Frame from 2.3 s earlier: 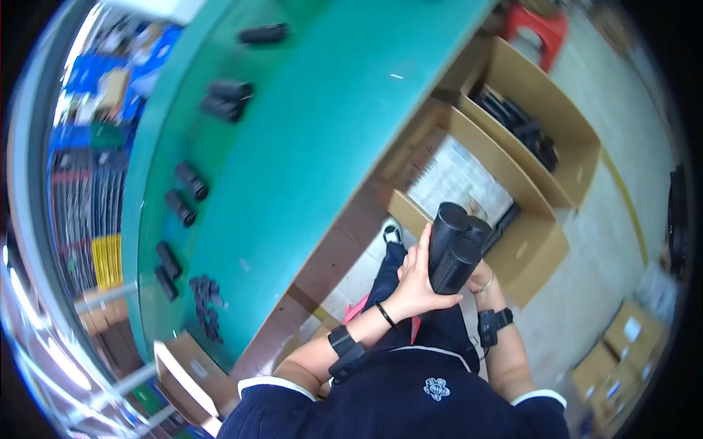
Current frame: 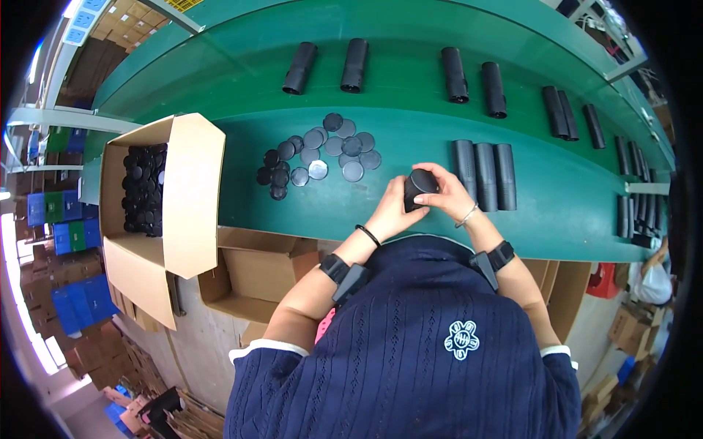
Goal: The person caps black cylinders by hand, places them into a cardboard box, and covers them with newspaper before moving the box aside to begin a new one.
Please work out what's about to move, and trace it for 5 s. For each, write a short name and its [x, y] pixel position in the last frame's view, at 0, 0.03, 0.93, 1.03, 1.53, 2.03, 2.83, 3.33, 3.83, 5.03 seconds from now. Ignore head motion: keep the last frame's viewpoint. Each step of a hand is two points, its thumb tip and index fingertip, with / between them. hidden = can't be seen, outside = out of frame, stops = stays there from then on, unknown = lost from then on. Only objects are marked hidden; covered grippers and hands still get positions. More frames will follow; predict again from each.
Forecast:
black cylinder: [418, 191] [417, 190] [404, 190] [404, 190] [402, 197] [400, 190] [407, 183] [471, 110] hidden hidden
round black cap: [424, 181] [423, 180] [405, 179] [406, 179] [409, 179] [405, 177] [409, 173] hidden hidden hidden
left hand: [424, 207]/[408, 178] [422, 206]/[408, 178] [415, 205]/[402, 178] [414, 205]/[400, 179] [409, 204]/[401, 183] [409, 203]/[394, 182] [416, 197]/[400, 175] [362, 149]/[350, 128] [364, 167]/[365, 164] [398, 174]/[402, 174]
right hand: [419, 200]/[417, 161] [419, 201]/[416, 160] [406, 200]/[402, 164] [405, 201]/[400, 164] [403, 201]/[400, 168] [402, 199]/[398, 167] [408, 193]/[408, 163] [526, 156]/[524, 69] unknown

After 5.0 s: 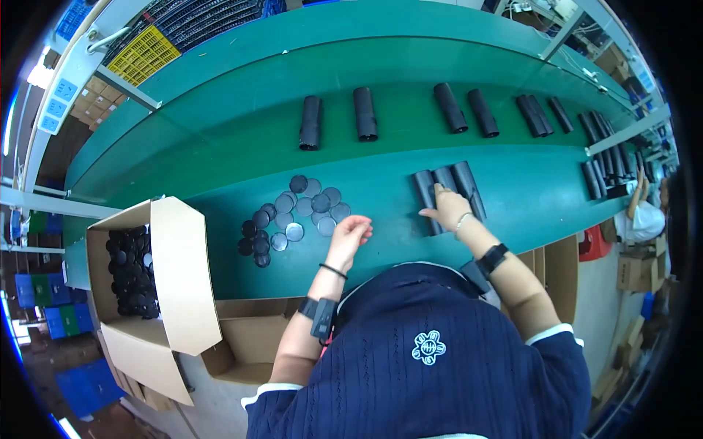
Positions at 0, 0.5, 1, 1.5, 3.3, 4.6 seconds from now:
black cylinder: [428, 201] [383, 224] [379, 228] [380, 227] [353, 221] [367, 211]
round black cap: hidden [388, 218] [379, 220] [383, 224] [361, 227] [386, 207]
left hand: [366, 222]/[369, 220] [393, 238]/[379, 205] [385, 233]/[377, 205] [396, 241]/[375, 205] [376, 244]/[370, 207] [392, 246]/[372, 208]
right hand: [428, 212]/[441, 187] [403, 210]/[393, 205] [388, 216]/[379, 205] [387, 237]/[380, 208] [529, 332]/[532, 325] [384, 229]/[379, 199]

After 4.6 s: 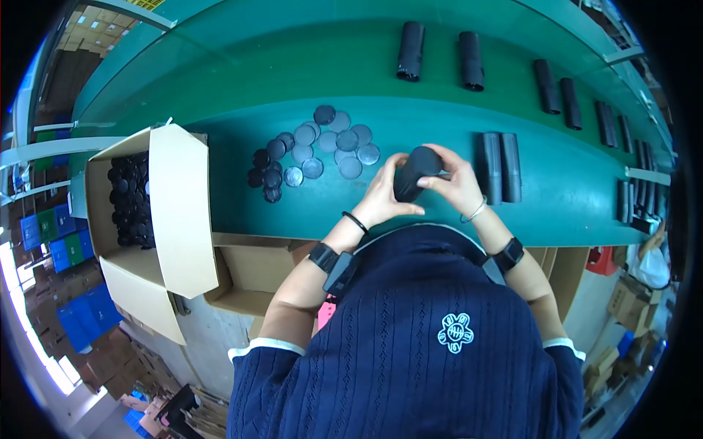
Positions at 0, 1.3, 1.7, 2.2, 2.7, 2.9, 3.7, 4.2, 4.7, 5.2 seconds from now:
black cylinder: [416, 173] [426, 50] stops
black cylinder: [491, 168] [436, 163] [405, 179] [392, 173] [406, 182] [412, 186] [413, 182] [320, 57] [337, 55] [337, 55]
black cylinder: [511, 167] [511, 167] [511, 167] [511, 167] [511, 167] [511, 167] [511, 167] [491, 157] [426, 149] [393, 177]
round black cap: hidden hidden [412, 175] [398, 169] [422, 180] [434, 185] [429, 213] hidden hidden hidden
round black cap: hidden hidden hidden hidden hidden hidden hidden hidden [432, 145] [395, 160]
left hand: [423, 205]/[408, 156] [326, 108]/[374, 104] [417, 201]/[410, 155] [403, 184]/[396, 152] [429, 198]/[414, 161] [436, 209]/[424, 165] [410, 200]/[423, 173] [340, 61]/[316, 48] [432, 172]/[430, 122] [387, 178]/[390, 150]
right hand: [419, 185]/[419, 148] [448, 180]/[460, 139] [426, 165]/[412, 152] [414, 164]/[400, 153] [431, 170]/[418, 160] [443, 178]/[428, 167] [442, 207]/[429, 193] [488, 174]/[502, 153] [435, 174]/[440, 136] [414, 159]/[401, 151]

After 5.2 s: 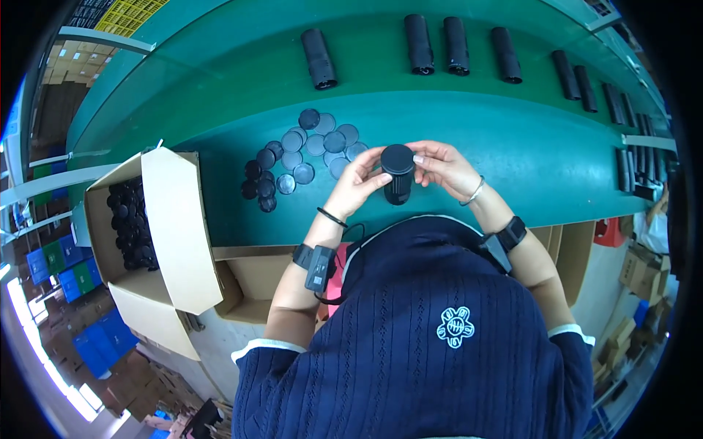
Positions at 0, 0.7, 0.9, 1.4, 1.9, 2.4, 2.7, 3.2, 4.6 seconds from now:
black cylinder: [398, 178] [405, 195] [404, 196] [403, 193] [356, 113] [271, 65] [277, 68] [277, 68] hidden
round black cap: [398, 159] [415, 195] [418, 197] [409, 211] hidden hidden hidden hidden hidden
newspaper sheet: hidden hidden hidden hidden hidden [503, 252] [503, 252] [503, 252] [507, 304]
left hand: [391, 180]/[391, 149] [418, 204]/[411, 177] [420, 209]/[414, 181] [419, 225]/[419, 193] [364, 108]/[336, 92] [282, 68]/[255, 48] [357, 91]/[356, 77] [490, 294]/[492, 289] [471, 291]/[471, 288]
right hand: [417, 156]/[403, 149] [425, 184]/[413, 175] [429, 191]/[417, 180] [423, 208]/[416, 196] [442, 158]/[433, 149] [503, 287]/[502, 287] [472, 298]/[469, 298] [483, 314]/[483, 313] [487, 338]/[484, 338]

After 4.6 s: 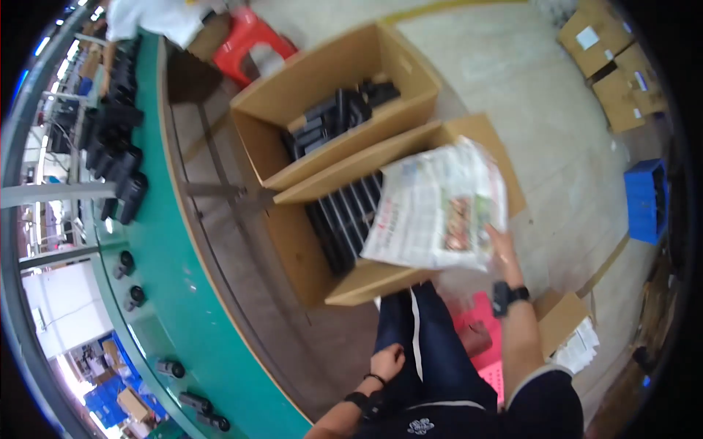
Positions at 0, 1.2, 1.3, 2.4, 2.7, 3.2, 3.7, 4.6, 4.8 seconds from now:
newspaper sheet: [437, 209] [638, 362] [637, 368] [584, 364] [596, 340] [591, 340] [581, 331] [590, 332] [588, 336]
left hand: [409, 352]/[408, 347] [518, 294]/[512, 291] [526, 292]/[520, 287] [596, 254]/[595, 251] [606, 324]/[607, 327] [591, 313]/[591, 323] [582, 306]/[582, 313] [586, 307]/[585, 314] [595, 314]/[591, 318]
right hand: [498, 237]/[502, 232] [656, 303]/[658, 302] [654, 309]/[657, 309] [579, 343]/[587, 329] [576, 331]/[582, 320] [597, 332]/[606, 334] [594, 313]/[598, 318] [576, 344]/[581, 347] [588, 336]/[584, 339]

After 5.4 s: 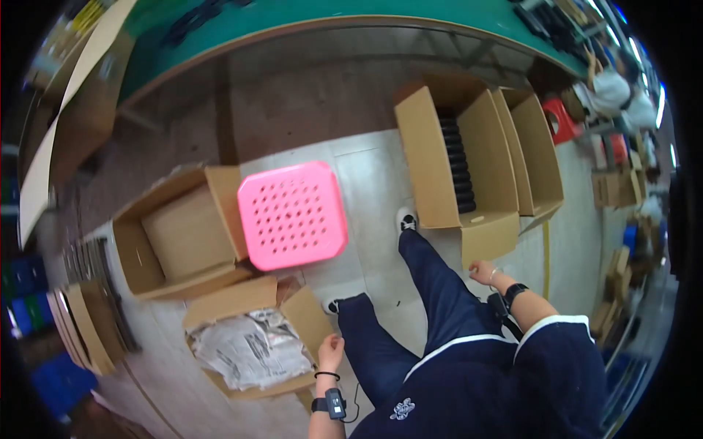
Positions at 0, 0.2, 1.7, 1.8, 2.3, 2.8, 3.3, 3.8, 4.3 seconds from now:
open cardboard box with rows of cylinders: [459, 162] [459, 162] [498, 142] [508, 140] [527, 127] [522, 135] [526, 146] [551, 142] [514, 161]
row of black cylinders: hidden hidden [488, 120] [497, 118] [509, 110] [494, 118] [492, 125] [515, 125] [481, 149]
left hand: [341, 338]/[335, 333] [368, 285]/[361, 281] [451, 89]/[446, 96] [459, 84]/[454, 92] [463, 83]/[462, 91] [464, 126]/[461, 140] [472, 88]/[470, 79] [511, 90]/[514, 71] [484, 130]/[471, 116]
right hand: [467, 276]/[468, 270] [490, 280]/[490, 276] [560, 219]/[557, 214] [574, 217]/[571, 212] [598, 191]/[598, 189] [589, 196]/[591, 192] [583, 205]/[586, 202] [594, 191]/[601, 189] [525, 171]/[527, 171]

